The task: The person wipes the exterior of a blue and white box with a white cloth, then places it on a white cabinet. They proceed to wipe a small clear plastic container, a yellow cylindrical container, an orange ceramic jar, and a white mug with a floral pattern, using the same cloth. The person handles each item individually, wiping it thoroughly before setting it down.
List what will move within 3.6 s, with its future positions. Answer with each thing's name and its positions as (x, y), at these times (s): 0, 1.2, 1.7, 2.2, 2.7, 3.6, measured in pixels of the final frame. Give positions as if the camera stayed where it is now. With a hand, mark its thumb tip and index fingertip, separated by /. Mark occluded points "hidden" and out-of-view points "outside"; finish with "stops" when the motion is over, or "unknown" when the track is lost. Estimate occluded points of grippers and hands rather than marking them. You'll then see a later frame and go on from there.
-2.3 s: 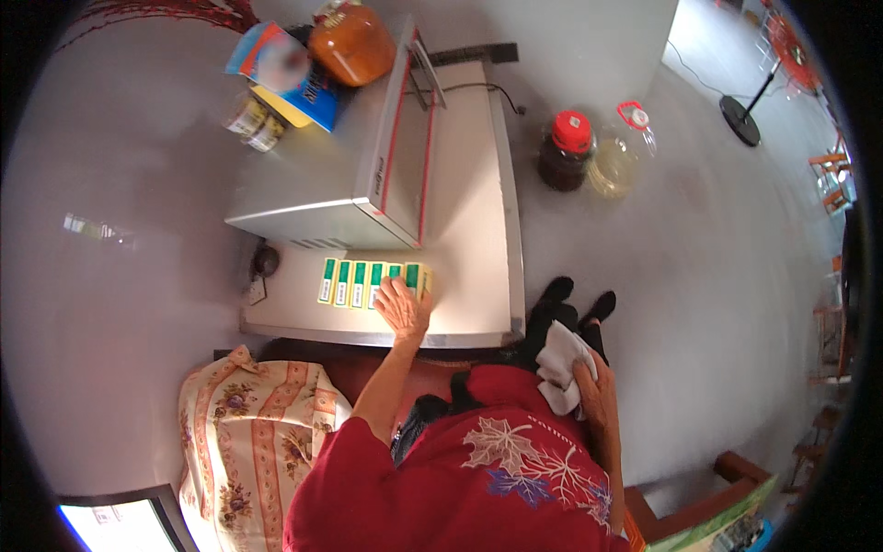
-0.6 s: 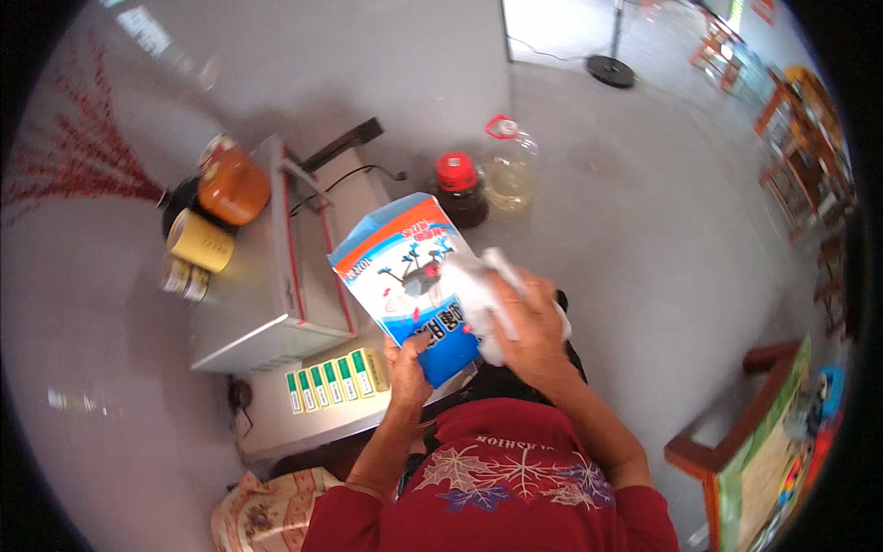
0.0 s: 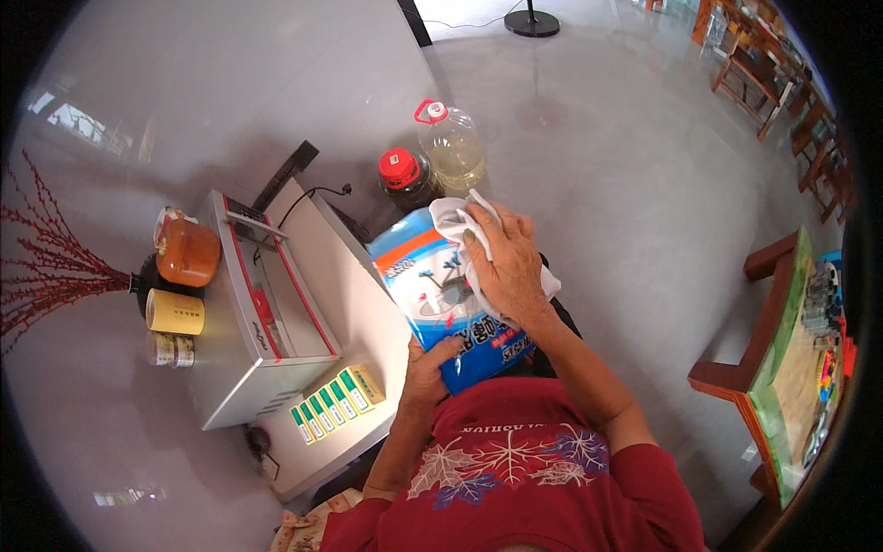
blue and white printed packet: (444, 301) (427, 301) (472, 358) (431, 299) (494, 295) (472, 276)
white cloth: (466, 241) (489, 315) (434, 299) (483, 311) (452, 303) (412, 312)
left hand: (457, 340)/(448, 306) (447, 342)/(431, 305) (441, 335)/(450, 313) (455, 347)/(437, 306) (475, 360)/(470, 319) (459, 355)/(455, 314)
right hand: (468, 244)/(476, 208) (475, 308)/(488, 276) (447, 286)/(444, 247) (495, 337)/(489, 298) (452, 330)/(445, 287) (438, 329)/(410, 308)

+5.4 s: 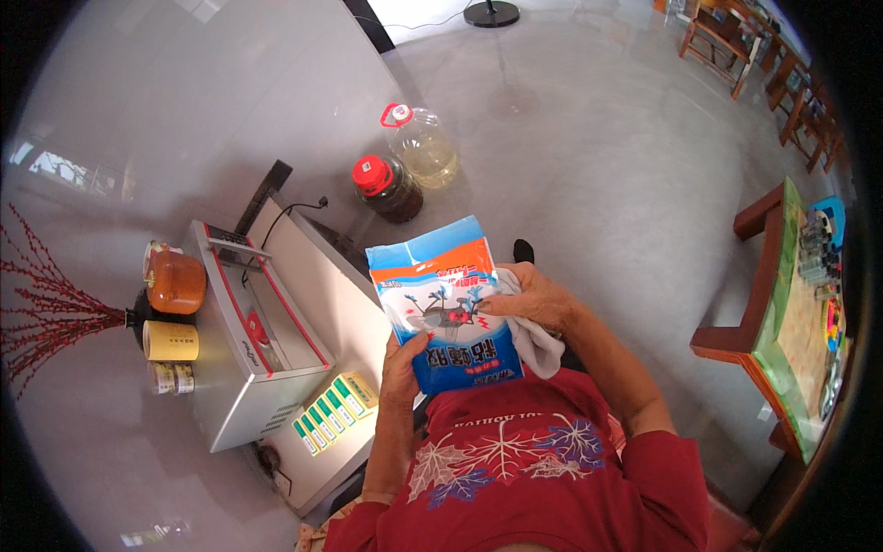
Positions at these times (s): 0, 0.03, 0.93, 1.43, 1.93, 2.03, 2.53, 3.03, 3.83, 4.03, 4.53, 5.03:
blue and white printed packet: (444, 306) (446, 308) (461, 276) (439, 278) (414, 295) (411, 295) (441, 295) (421, 306) (455, 320) (461, 332) (477, 341) (478, 345)
white cloth: (531, 335) (533, 338) (404, 275) (400, 300) (496, 277) (492, 297) (421, 269) (491, 279) (535, 310) (558, 295) (549, 290) (550, 291)
left hand: (422, 332)/(420, 307) (420, 328)/(419, 305) (411, 322)/(412, 293) (376, 313)/(400, 286) (359, 316)/(381, 285) (358, 315)/(377, 286) (390, 309)/(411, 283) (364, 313)/(393, 291) (408, 287)/(409, 276) (411, 287)/(413, 277) (437, 295)/(435, 284) (416, 295)/(412, 299)
right hand: (484, 306)/(469, 288) (484, 306)/(470, 288) (417, 317)/(398, 277) (422, 339)/(400, 310) (485, 296)/(495, 261) (483, 329)/(489, 292) (434, 309)/(420, 271) (497, 315)/(482, 288) (501, 269)/(488, 261) (527, 257)/(511, 244) (505, 244)/(504, 271) (507, 284)/(503, 282)

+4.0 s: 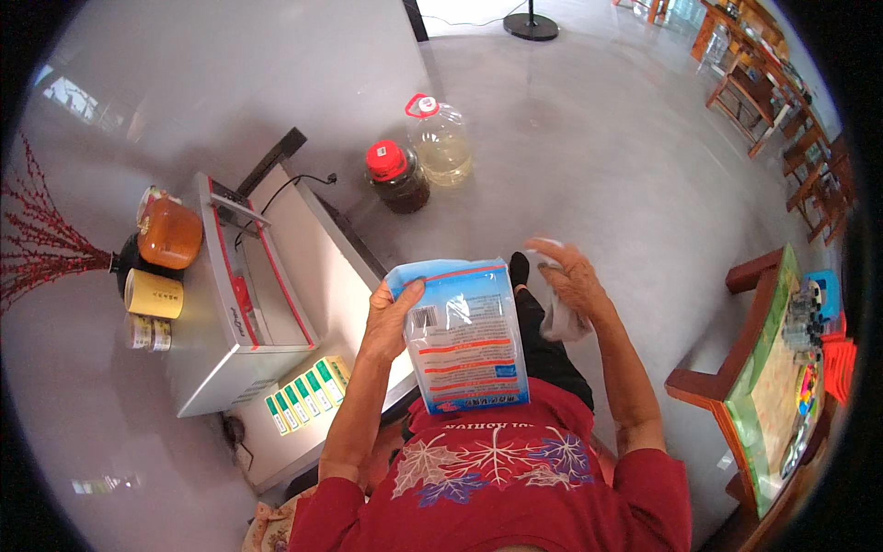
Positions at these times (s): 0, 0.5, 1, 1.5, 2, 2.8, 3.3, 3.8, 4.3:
blue and white printed packet: (464, 335) (478, 347) (480, 351) (473, 357) (454, 363) (462, 282) (464, 258) (464, 277) (460, 296)
white cloth: (561, 315) (555, 309) (558, 310) (551, 309) (455, 291) (454, 323) (429, 321) (473, 284) (508, 247)
left hand: (421, 283)/(424, 273) (446, 294)/(445, 283) (426, 292)/(420, 295) (470, 313)/(464, 311) (446, 315)/(456, 305) (417, 275)/(423, 263) (416, 284)/(438, 277) (430, 298)/(440, 285) (434, 309)/(440, 295)
right hand: (538, 273)/(525, 257) (521, 256)/(513, 282) (519, 296)/(513, 294) (507, 300)/(501, 293) (471, 318)/(451, 292) (461, 345)/(447, 326) (449, 345)/(430, 318) (485, 313)/(469, 288) (506, 271)/(507, 245)

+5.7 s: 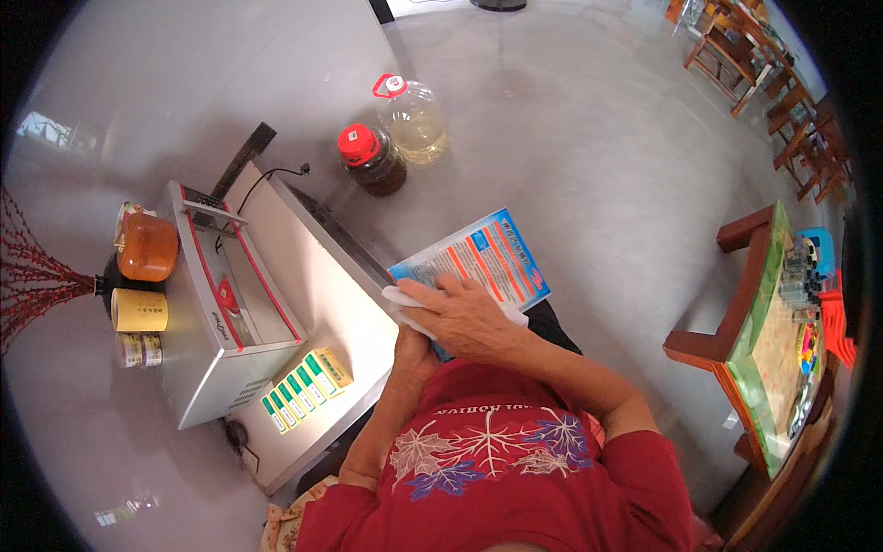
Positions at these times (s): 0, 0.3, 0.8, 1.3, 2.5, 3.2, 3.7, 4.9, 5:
blue and white printed packet: (472, 269) (455, 296) (473, 302) (468, 298) (404, 299) (284, 331) (288, 338) (308, 390) (294, 397)
white cloth: (410, 305) (488, 238) (566, 316) (531, 294) (467, 277) (491, 295) (493, 296) (486, 299) (486, 298)
left hand: (420, 299)/(429, 284) (428, 305)/(432, 289) (426, 306)/(427, 293) (388, 314)/(400, 296) (375, 328)/(366, 314) (277, 341)/(267, 330) (282, 346)/(271, 342) (286, 420)/(277, 424) (254, 416)/(238, 431)
right hand: (438, 317)/(414, 301) (495, 265)/(482, 236) (533, 288)/(523, 271) (528, 297)/(514, 282) (477, 288)/(458, 268) (500, 308)/(486, 289) stops

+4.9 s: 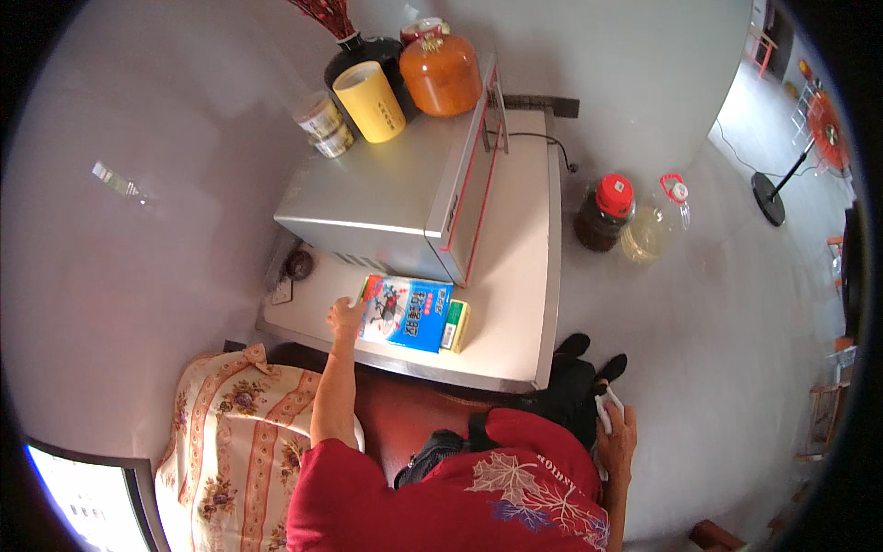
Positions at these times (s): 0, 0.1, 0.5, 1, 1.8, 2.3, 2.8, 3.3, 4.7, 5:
white cloth: (607, 410) (607, 409) (609, 416) (626, 434) (610, 432) (600, 432) (592, 432) (583, 421) (550, 336) (576, 350)
small clear plastic container: (319, 117) (319, 117) (319, 117) (316, 118) (370, 134) (366, 134) (367, 132) (359, 131) (528, 355) (541, 354)
small clear plastic container: (334, 141) (334, 141) (334, 141) (338, 144) (390, 166) (384, 164) (384, 164) (384, 164) (378, 159) (378, 159)
left hand: (353, 307)/(340, 300) (339, 279)/(310, 273) (328, 136)/(281, 139) (337, 138)/(303, 137) (380, 139)/(344, 137) (372, 139)/(336, 140) (374, 139)/(336, 143) (372, 142)/(346, 137) (553, 389)/(544, 322) (540, 398)/(539, 324)
right hand: (602, 421)/(609, 404) (602, 421)/(610, 404) (603, 426)/(611, 410) (621, 439)/(629, 425) (602, 443)/(612, 428) (591, 444)/(600, 430) (582, 441)/(591, 427) (579, 427)/(593, 406) (548, 372)/(545, 344) (578, 308)/(561, 292)

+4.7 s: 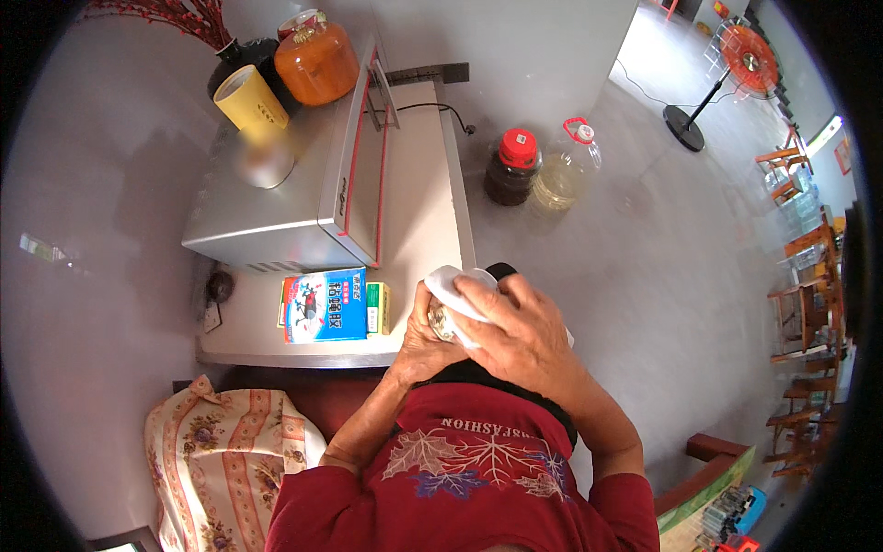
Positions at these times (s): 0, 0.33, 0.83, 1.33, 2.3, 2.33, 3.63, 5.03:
white cloth: (462, 294) (494, 302) (497, 296) (471, 314) (499, 339) (504, 345) (511, 374) (495, 328)
small clear plastic container: (443, 317) (457, 313) (452, 293) (433, 283) (452, 337) (457, 343) (472, 343) (463, 329)
left hand: (485, 346)/(458, 283) (473, 359)/(453, 286) (467, 337)/(457, 282) (446, 329)/(431, 277) (468, 362)/(454, 292) (475, 371)/(461, 295) (473, 365)/(467, 303) (436, 301)/(463, 292)
right hand: (471, 330)/(457, 303) (484, 261)/(466, 248) (496, 317)/(506, 273) (462, 344)/(471, 298) (496, 355)/(490, 319) (500, 351)/(493, 316) (506, 317)/(488, 323) (492, 360)/(491, 321)

